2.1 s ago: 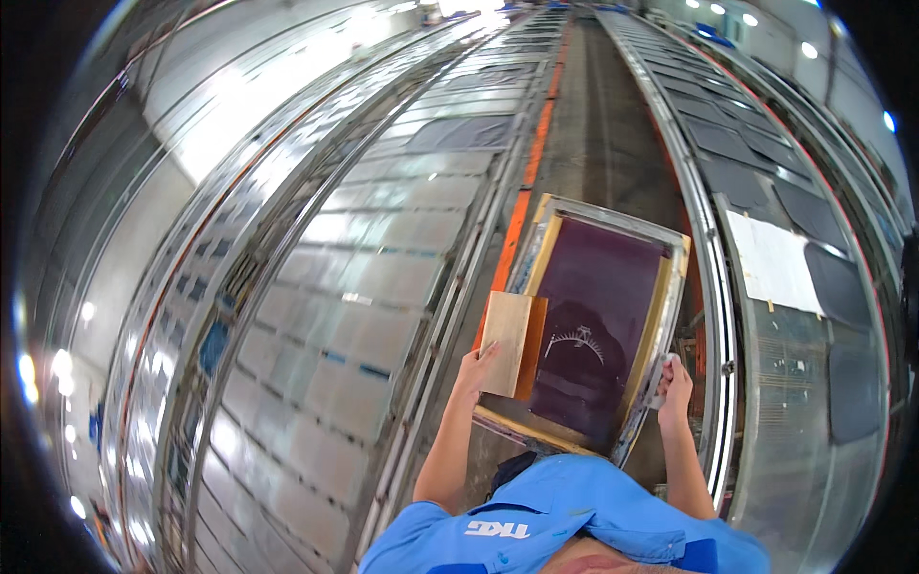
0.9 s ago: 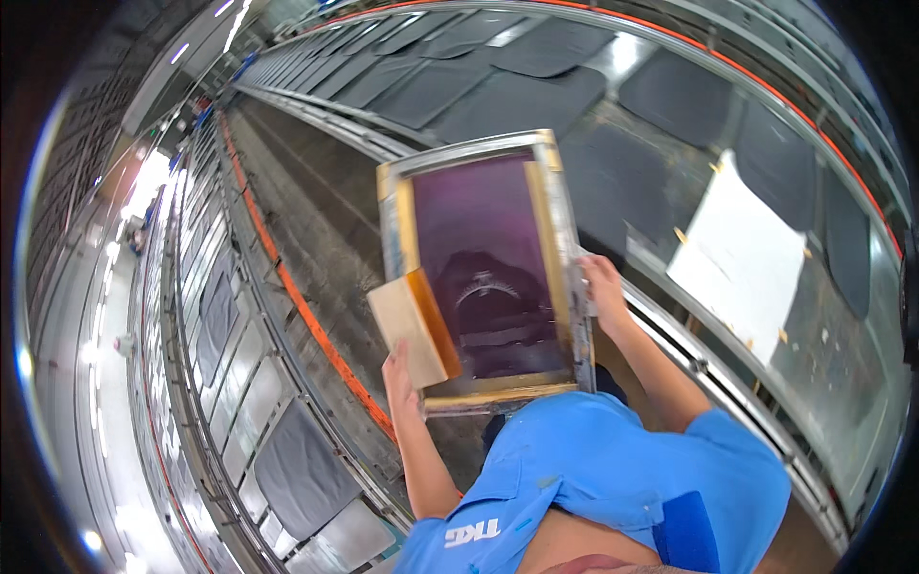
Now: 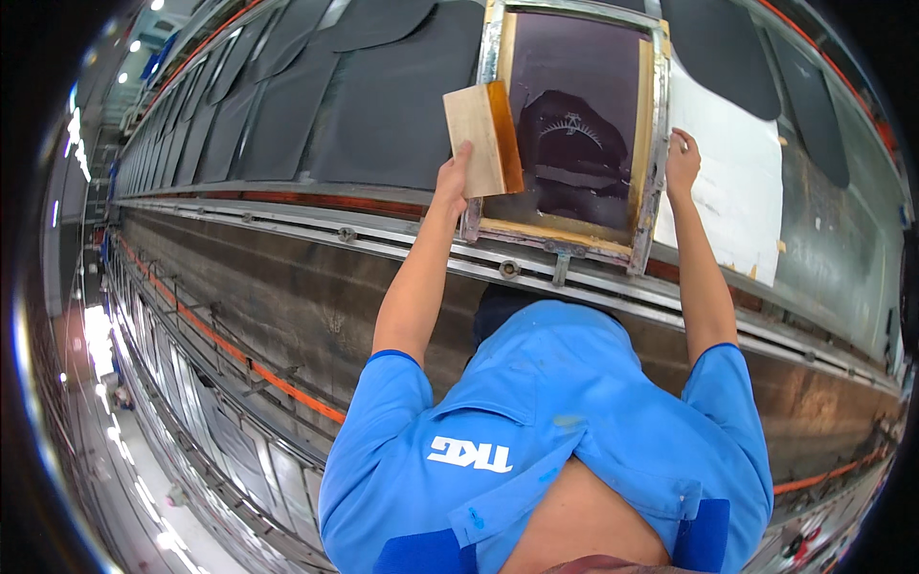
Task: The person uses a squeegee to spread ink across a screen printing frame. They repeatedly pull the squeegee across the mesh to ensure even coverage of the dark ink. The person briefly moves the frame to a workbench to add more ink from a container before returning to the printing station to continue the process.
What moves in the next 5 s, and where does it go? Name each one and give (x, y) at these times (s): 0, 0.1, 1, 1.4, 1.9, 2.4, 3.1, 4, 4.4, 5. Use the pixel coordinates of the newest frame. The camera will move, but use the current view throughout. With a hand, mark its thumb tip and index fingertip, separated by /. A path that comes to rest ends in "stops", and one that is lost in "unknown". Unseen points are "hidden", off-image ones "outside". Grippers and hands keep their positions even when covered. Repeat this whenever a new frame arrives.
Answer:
metal screen printing frame with purple mesh: (570, 126) (573, 132) (547, 131) (546, 134) (550, 135) (546, 134) (550, 129) (551, 129) (547, 136) (547, 140)
wooden squeegee with orange blade: (484, 139) (487, 143) (475, 165) (572, 182) (472, 160) (573, 186) (526, 168) (483, 169) (525, 177) (528, 230)
left hand: (466, 142)/(477, 151) (472, 145)/(481, 156) (479, 198)/(465, 184) (576, 206)/(564, 196) (474, 192)/(465, 174) (577, 210)/(568, 198) (522, 193)/(516, 175) (480, 204)/(474, 190) (491, 194)/(491, 174) (485, 237)/(510, 217)
right hand: (672, 134)/(671, 130) (674, 146)/(674, 141) (631, 147)/(637, 140) (631, 146)/(638, 139) (629, 145)/(636, 139) (625, 145)/(634, 138) (628, 146)/(635, 139) stops

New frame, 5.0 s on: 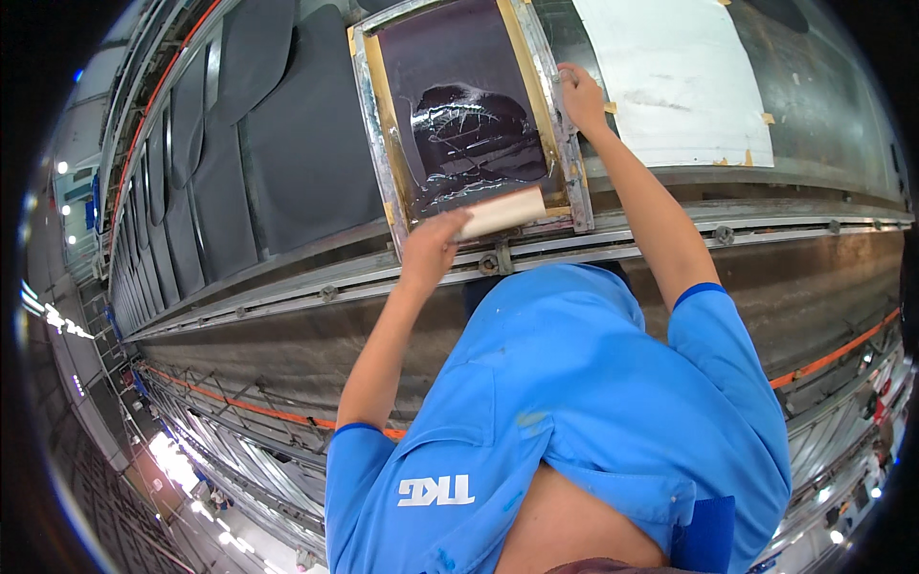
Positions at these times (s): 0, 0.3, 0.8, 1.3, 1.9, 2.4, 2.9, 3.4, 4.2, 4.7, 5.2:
metal screen printing frame with purple mesh: (467, 112) (465, 115) (456, 110) (456, 110) (456, 110) (457, 111) (360, 119) (305, 167) (320, 169) (304, 173) (304, 173)
wooden squeegee with orange blade: (491, 215) (490, 198) (468, 92) (477, 127) (495, 190) (500, 192) (449, 195) (354, 228) (341, 202) (338, 169) (324, 141)
left hand: (452, 242)/(465, 212) (453, 222)/(467, 195) (432, 111)/(444, 88) (436, 150)/(449, 123) (460, 214)/(470, 188) (471, 216)/(482, 186) (424, 232)/(421, 194) (335, 254)/(335, 226) (320, 222)/(325, 201) (312, 184)/(322, 167) (300, 161)/(308, 142)
right hand: (564, 72)/(561, 66) (571, 81)/(572, 74) (508, 87)/(500, 75) (525, 127)/(506, 103) (538, 202)/(529, 172) (571, 74)/(573, 72) (488, 34)/(487, 22) (403, 114)/(408, 110) (401, 128)/(415, 118) (370, 167)/(356, 147) (354, 134)/(346, 118)

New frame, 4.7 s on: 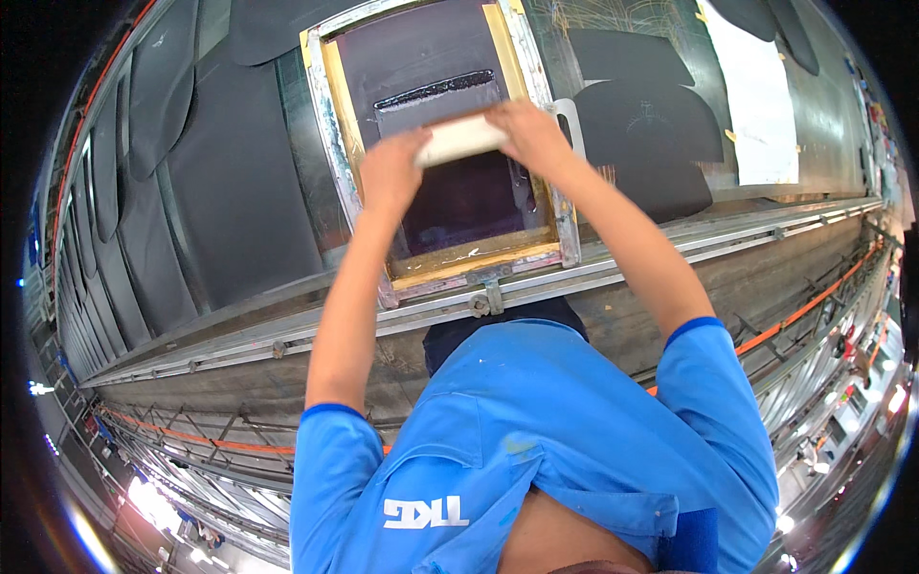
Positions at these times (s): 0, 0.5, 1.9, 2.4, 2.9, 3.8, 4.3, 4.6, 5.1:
metal screen printing frame with purple mesh: (438, 141) (438, 141) (292, 177) (240, 216) (237, 224) (237, 224) (237, 224) (244, 221) (165, 276)
wooden squeegee with orange blade: (458, 139) (440, 99) (352, 237) (286, 271) (268, 228) (249, 182) (284, 266) (280, 267) (208, 299)
left hand: (409, 156)/(429, 133) (395, 121)/(410, 96) (332, 279)/(326, 245) (273, 300)/(267, 273) (248, 250)/(250, 227) (227, 200)/(232, 181) (265, 285)/(265, 264) (267, 288)/(262, 264) (204, 321)/(196, 301)
right hand: (505, 142)/(489, 114) (491, 97)/(478, 75) (414, 88)/(414, 79) (322, 161)/(329, 155) (290, 191)/(297, 159) (280, 176)/(267, 159) (308, 234)/(316, 204) (333, 150)/(345, 138) (193, 219)/(200, 206)

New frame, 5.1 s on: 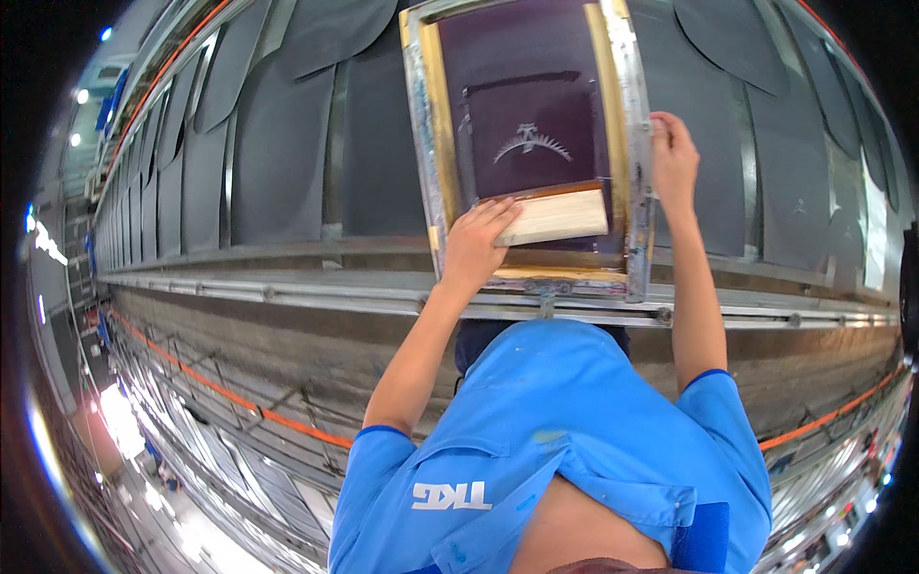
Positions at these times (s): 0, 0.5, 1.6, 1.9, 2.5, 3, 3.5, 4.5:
metal screen printing frame with purple mesh: (528, 141) (436, 146) (442, 151) (442, 151) (442, 151) (455, 145) (319, 158) (308, 168)
wooden squeegee with orange blade: (544, 215) (453, 221) (449, 202) (454, 133) (458, 221) (465, 216) (332, 220) (304, 189)
left hand: (497, 241)/(518, 207) (413, 245)/(429, 213) (413, 215)/(433, 192) (412, 141)/(433, 125) (425, 234)/(440, 211) (432, 234)/(443, 206) (308, 239)/(314, 216) (282, 203)/(291, 188)
right hand: (659, 122)/(654, 116) (558, 138)/(559, 135) (493, 222)/(483, 194) (496, 143)/(490, 118) (494, 244)/(494, 210) (575, 121)/(581, 117) (403, 118)/(414, 111) (346, 150)/(359, 135)

